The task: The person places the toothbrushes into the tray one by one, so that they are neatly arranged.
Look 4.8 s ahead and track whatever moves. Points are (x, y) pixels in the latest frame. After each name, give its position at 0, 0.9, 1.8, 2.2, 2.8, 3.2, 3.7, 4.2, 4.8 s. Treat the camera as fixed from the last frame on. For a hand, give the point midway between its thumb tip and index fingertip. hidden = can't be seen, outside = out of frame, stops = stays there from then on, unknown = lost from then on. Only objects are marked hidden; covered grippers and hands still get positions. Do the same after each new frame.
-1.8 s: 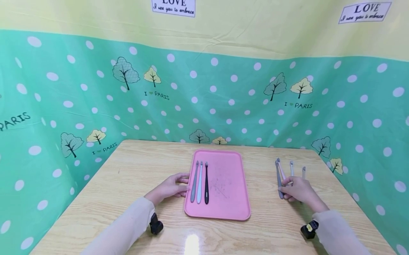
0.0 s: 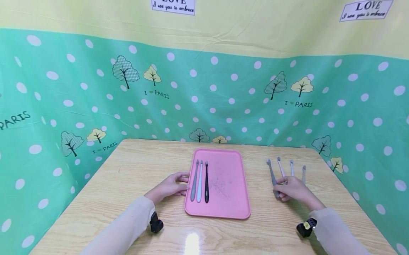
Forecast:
dark gray toothbrush: (273, 179) (259, 177) (234, 180) (227, 182) (218, 182) (214, 182) stops
right hand: (275, 187) (258, 186) (233, 188) (226, 191) (215, 191) (212, 191) stops

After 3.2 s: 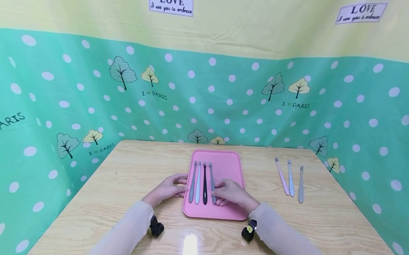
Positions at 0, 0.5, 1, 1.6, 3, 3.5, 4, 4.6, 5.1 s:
right hand: (210, 192) (210, 191) (209, 191) (210, 190) (265, 180) (281, 182) (284, 185) (281, 187) (280, 188)

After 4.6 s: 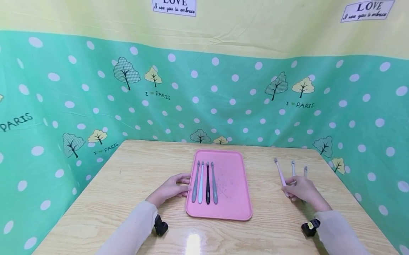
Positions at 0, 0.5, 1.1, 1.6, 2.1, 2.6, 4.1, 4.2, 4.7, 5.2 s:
pink toothbrush: (281, 177) (281, 177) (273, 176) (261, 175) (248, 178) (239, 180) (220, 183) stops
right hand: (285, 187) (284, 188) (275, 186) (262, 187) (250, 189) (239, 191) (219, 193) stops

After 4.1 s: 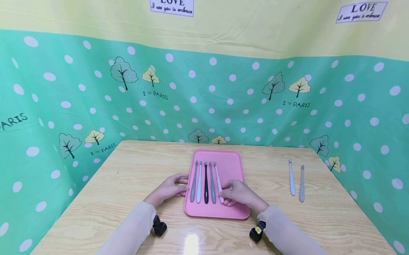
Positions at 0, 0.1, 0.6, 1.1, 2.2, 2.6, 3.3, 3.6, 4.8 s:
right hand: (218, 193) (217, 192) (217, 192) (217, 191) (218, 190) (222, 189) (248, 182) (259, 181) (293, 180)

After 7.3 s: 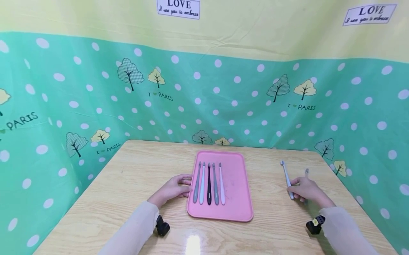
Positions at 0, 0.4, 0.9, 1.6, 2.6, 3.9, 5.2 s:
light blue toothbrush: (288, 180) (279, 177) (264, 177) (247, 178) (231, 183) (227, 184) (228, 184)
right hand: (289, 189) (280, 186) (264, 185) (247, 188) (231, 193) (226, 191) (233, 188)

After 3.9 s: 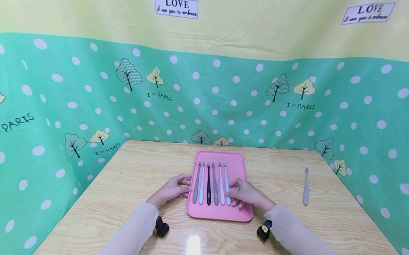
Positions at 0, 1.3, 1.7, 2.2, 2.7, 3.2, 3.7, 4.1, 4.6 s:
right hand: (225, 191) (232, 188) (243, 186) (263, 186) (288, 182) (303, 186) (308, 193) (308, 194) (305, 197)

